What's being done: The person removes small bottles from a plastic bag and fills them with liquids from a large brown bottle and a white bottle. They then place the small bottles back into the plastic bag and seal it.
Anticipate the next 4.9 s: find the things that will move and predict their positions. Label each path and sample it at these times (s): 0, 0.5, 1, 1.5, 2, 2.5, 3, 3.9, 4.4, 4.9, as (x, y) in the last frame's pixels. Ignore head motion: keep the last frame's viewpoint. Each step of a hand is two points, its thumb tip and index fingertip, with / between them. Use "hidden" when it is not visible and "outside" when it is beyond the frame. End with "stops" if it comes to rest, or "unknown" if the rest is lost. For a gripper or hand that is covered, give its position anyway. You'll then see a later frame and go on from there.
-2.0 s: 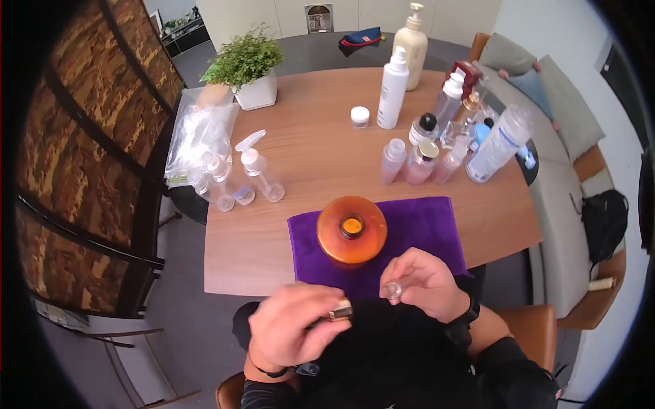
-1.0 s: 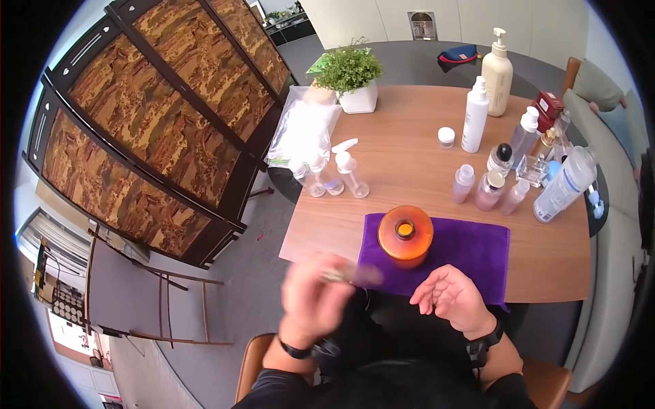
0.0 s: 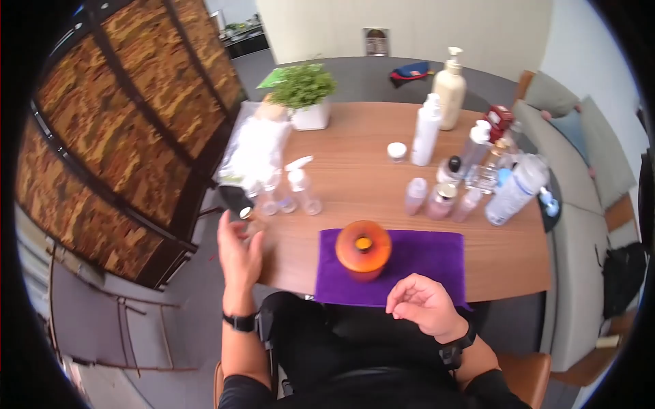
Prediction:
slim frosted bottle: (414, 198) (414, 198) (412, 278) (411, 314) (405, 317) (389, 324) (391, 323) (427, 287) (429, 282) (435, 257)
small translucent cap: (419, 185) (419, 185) (437, 266) (416, 310) (401, 316) (392, 325) (389, 326) (330, 242) stops
left hand: (259, 235)/(228, 212) (312, 292)/(287, 274) (345, 319)/(333, 298) (407, 335)/(396, 309) (411, 325)/(414, 304) (405, 337)/(401, 302) (396, 340)/(401, 304) (332, 250)/(329, 235) (331, 250)/(323, 220) (378, 285)/(346, 227)
right hand: (397, 309)/(396, 296) (411, 206)/(419, 166) (410, 287)/(435, 213) (394, 332)/(395, 303) (388, 327)/(389, 299) (380, 338)/(380, 310) (377, 339)/(377, 308) (406, 303)/(412, 278) (409, 298)/(415, 272) (411, 279)/(416, 235)

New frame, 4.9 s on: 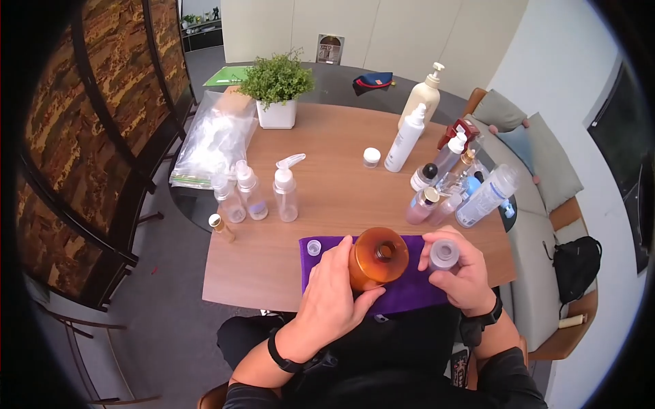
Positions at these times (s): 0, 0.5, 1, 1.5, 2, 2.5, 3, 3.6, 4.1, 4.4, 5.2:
slim frosted bottle: (443, 257) (433, 252) (433, 251) (431, 250) (432, 250) (431, 250) (429, 250) (430, 249) (430, 249) (428, 246) (421, 243)
right hand: (424, 281)/(424, 238) (414, 276)/(410, 231) (417, 273)/(409, 233) (421, 272)/(411, 232) (422, 272)/(412, 233) (421, 271)/(411, 233) (422, 272)/(412, 233) (423, 271)/(415, 232) (424, 272)/(414, 231) (425, 269)/(414, 230) (427, 260)/(418, 228)

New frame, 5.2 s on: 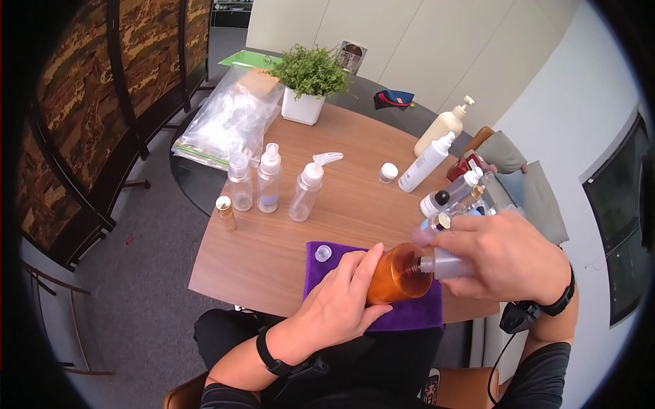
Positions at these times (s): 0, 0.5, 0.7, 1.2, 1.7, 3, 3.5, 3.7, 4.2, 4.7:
slim frosted bottle: (448, 265) (440, 263) (440, 263) (439, 264) (441, 264) (393, 321) (393, 324) (397, 327) (262, 224) (257, 217)
small translucent cap: (323, 253) (323, 253) (323, 253) (323, 253) (323, 253) (333, 312) (399, 327) (390, 330) (258, 216) (256, 209)
right hand: (452, 282)/(447, 250) (450, 278)/(441, 250) (450, 276)/(441, 249) (450, 276)/(443, 250) (449, 281)/(443, 251) (395, 332)/(394, 307) (390, 337)/(392, 311) (384, 344)/(392, 304) (384, 351)/(386, 322) (383, 344)/(388, 325)

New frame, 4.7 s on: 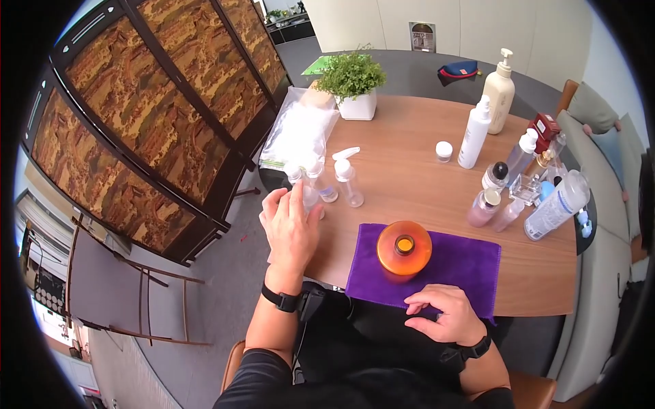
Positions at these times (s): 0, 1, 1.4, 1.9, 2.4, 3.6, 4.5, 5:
wide pinkish translucent bottle: (483, 210) (483, 210) (483, 210) (480, 209) (442, 282) (420, 319) (412, 317) (436, 304)
round silver screw cap: (491, 197) (491, 197) (491, 197) (474, 237) (450, 281) (408, 316) (398, 317) (346, 255)
left hand: (316, 209)/(300, 181) (286, 229)/(261, 207) (327, 296)/(318, 240) (353, 287)/(320, 251) (396, 316)/(392, 305) (411, 333)/(414, 303) (411, 331)/(407, 301) (332, 255)/(354, 227)
right hand: (405, 322)/(410, 304) (428, 306)/(433, 303) (484, 221)/(500, 184) (476, 218)/(486, 176) (430, 295)/(468, 232) (381, 328)/(406, 297) (381, 326)/(402, 300) (406, 310)/(425, 285)

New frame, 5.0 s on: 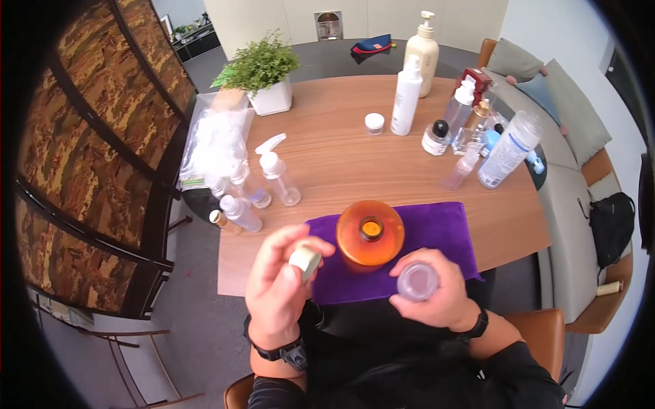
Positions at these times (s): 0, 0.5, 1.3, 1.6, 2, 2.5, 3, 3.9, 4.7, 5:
wide pinkish translucent bottle: (418, 281) (419, 267) (450, 232) (433, 224) (439, 226) (437, 226) (432, 223) (429, 220) stops
round silver screw cap: (304, 262) (324, 233) stops
left hand: (288, 267)/(302, 227) (328, 248)/(329, 216) (395, 269)/(355, 209) (396, 271)/(354, 209) (396, 271)/(357, 208) (398, 272)/(357, 210) (394, 272)/(353, 206) stops
right hand: (390, 299)/(402, 266) (394, 283)/(407, 251) (425, 277)/(435, 205) (413, 271)/(412, 195) (418, 266)/(410, 194) (418, 260)/(405, 194) (418, 253)/(400, 193) (418, 250)/(398, 190) stops

